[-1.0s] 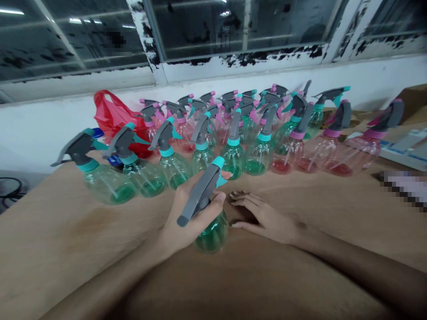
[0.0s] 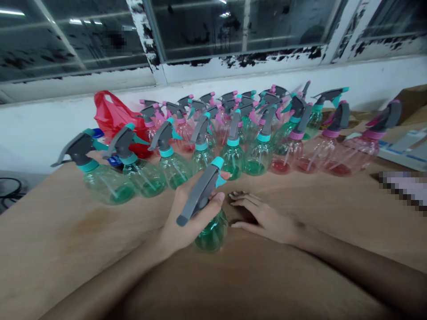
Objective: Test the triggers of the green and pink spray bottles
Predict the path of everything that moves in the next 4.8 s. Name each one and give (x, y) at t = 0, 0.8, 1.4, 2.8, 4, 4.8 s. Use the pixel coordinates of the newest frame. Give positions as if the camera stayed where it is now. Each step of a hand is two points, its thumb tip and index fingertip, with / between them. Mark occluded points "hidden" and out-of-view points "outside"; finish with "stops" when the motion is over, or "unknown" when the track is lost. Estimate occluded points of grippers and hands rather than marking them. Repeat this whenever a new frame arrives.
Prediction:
green spray bottle with gray and teal trigger head: (209, 216) (208, 216) (208, 216) (209, 219) (58, 269) (60, 194)
left hand: (222, 194)/(227, 178) (222, 193)/(226, 177) (221, 193)/(226, 178) (225, 197)/(224, 174) (60, 277)/(68, 245) (63, 194)/(67, 179)
right hand: (237, 228)/(230, 205) (237, 228)/(230, 205) (237, 227)/(230, 205) (235, 227)/(230, 205) (134, 220)/(141, 202) (84, 195)/(101, 170)

